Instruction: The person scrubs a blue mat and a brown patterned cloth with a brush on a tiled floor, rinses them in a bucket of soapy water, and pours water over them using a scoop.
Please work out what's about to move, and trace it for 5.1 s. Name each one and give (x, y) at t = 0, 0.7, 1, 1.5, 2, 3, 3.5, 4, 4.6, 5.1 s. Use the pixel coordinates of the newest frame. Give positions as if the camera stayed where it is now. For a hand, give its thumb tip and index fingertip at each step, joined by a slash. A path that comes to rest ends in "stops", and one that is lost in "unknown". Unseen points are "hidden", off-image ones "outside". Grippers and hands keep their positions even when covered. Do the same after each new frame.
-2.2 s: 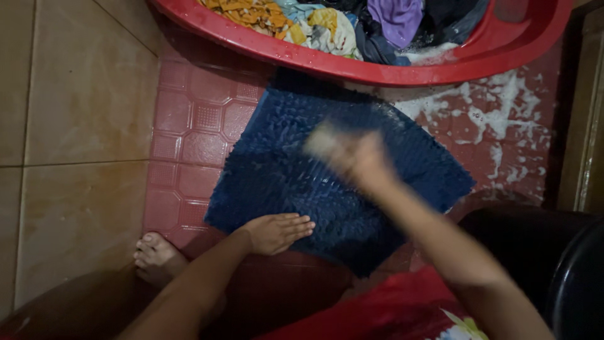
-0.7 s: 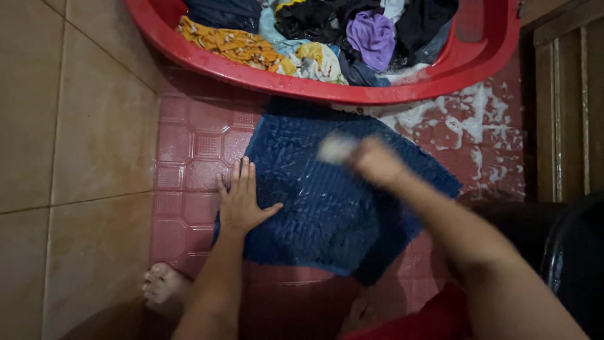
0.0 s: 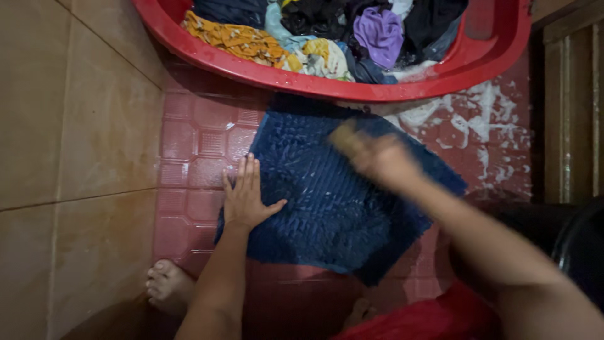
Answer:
blue shaggy mat: (332, 189) (331, 190) (328, 190) (333, 178) (332, 184) (330, 183) (319, 186) (328, 179) (325, 186) (329, 188)
wooden scrub brush: (351, 142) (332, 161) (320, 159) (303, 189) (325, 175) (402, 143) (385, 153) (325, 191) (346, 141) (365, 117)
right hand: (361, 161)/(360, 142) (340, 174)/(341, 167) (336, 175)/(332, 157) (325, 192)/(321, 183) (343, 180)/(339, 174) (391, 158)/(391, 147) (389, 169)/(389, 160) (354, 197)/(353, 183) (353, 160)/(347, 152) (358, 137)/(346, 124)

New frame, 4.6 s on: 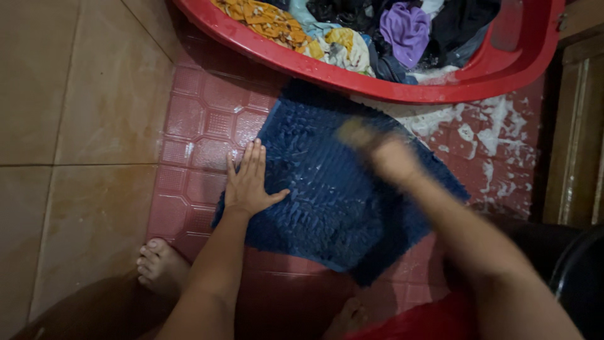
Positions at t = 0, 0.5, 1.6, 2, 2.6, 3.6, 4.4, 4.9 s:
blue shaggy mat: (335, 181) (339, 183) (342, 174) (339, 178) (437, 212) outside (483, 234) (489, 247)
wooden scrub brush: (359, 136) (380, 112) (416, 105) (453, 97) (509, 160) stops
left hand: (289, 192)/(260, 145) (290, 191)/(262, 145) (289, 187)/(258, 143) (296, 158)/(257, 142) (507, 175)/(501, 163) outside (480, 223)/(479, 212) (493, 231)/(497, 225)
right hand: (365, 155)/(359, 147) (371, 131)/(359, 118) (411, 110)/(412, 98) (433, 118)/(435, 106) (443, 182)/(448, 144) outside (500, 243)/(514, 231) (506, 246)/(517, 243)

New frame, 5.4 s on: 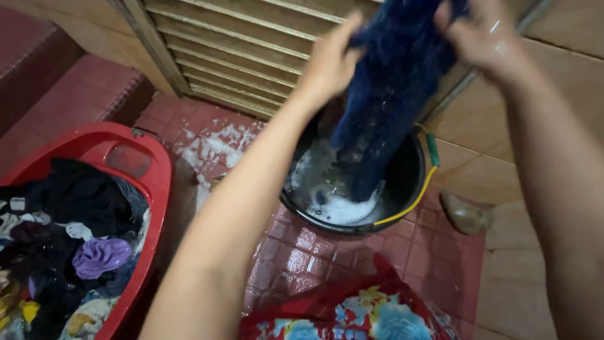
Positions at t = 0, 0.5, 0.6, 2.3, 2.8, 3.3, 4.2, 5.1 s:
blue shaggy mat: (392, 90) (365, 97) (353, 117) (373, 77) (335, 132) (337, 134) (342, 140) hidden
left hand: (358, 51)/(357, 24) (366, 52)/(349, 33) (353, 96)/(338, 76) outside (334, 94)/(332, 87) (323, 178)/(318, 177) (297, 88)/(282, 89) unknown

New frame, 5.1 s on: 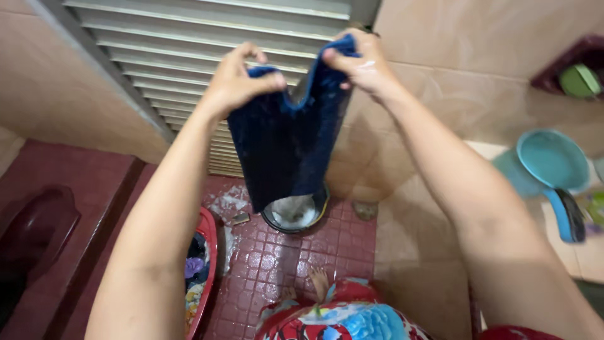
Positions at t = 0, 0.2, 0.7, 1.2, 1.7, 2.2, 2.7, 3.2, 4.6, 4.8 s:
blue shaggy mat: (286, 137) (304, 144) (336, 161) (406, 196) (450, 204) (435, 214) (390, 196) (362, 195) (370, 204) (372, 204)
light blue water scoop: (545, 168) (545, 168) (510, 144) (510, 162) outside (512, 300) (537, 256) (435, 175) (424, 146) (440, 160)
left hand: (282, 78)/(270, 67) (327, 108)/(319, 98) (350, 133)/(348, 139) (429, 156)/(424, 163) (470, 168)/(463, 178) (463, 179)/(454, 189) (416, 157)/(413, 170) (372, 153)/(377, 160) (390, 176)/(386, 175) (396, 174)/(394, 170)
right hand: (324, 54)/(332, 51) (309, 87)/(321, 66) (523, 163)/(532, 181) (487, 208)/(486, 209) (526, 325)/outside (498, 317)/(493, 324) (539, 297)/(542, 303) (437, 216)/(442, 223) (440, 212)/(451, 196) (454, 219)/(469, 205)

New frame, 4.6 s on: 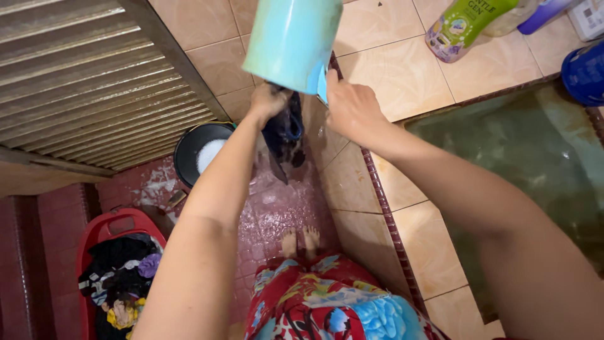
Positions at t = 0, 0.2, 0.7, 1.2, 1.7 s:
blue shaggy mat: (283, 132) (285, 131) (290, 123) (294, 123) (283, 118)
light blue water scoop: (293, 42) (316, 50) (515, 131) (461, 165) (416, 84)
left hand: (287, 93)/(284, 93) (291, 87)/(288, 84) (299, 82)/(300, 88) (299, 75)/(297, 79) (297, 77)/(295, 64)
right hand: (336, 109)/(337, 86) (351, 110)/(358, 88) (464, 167)/(486, 163) (447, 178)/(450, 183) (432, 134)/(437, 141)

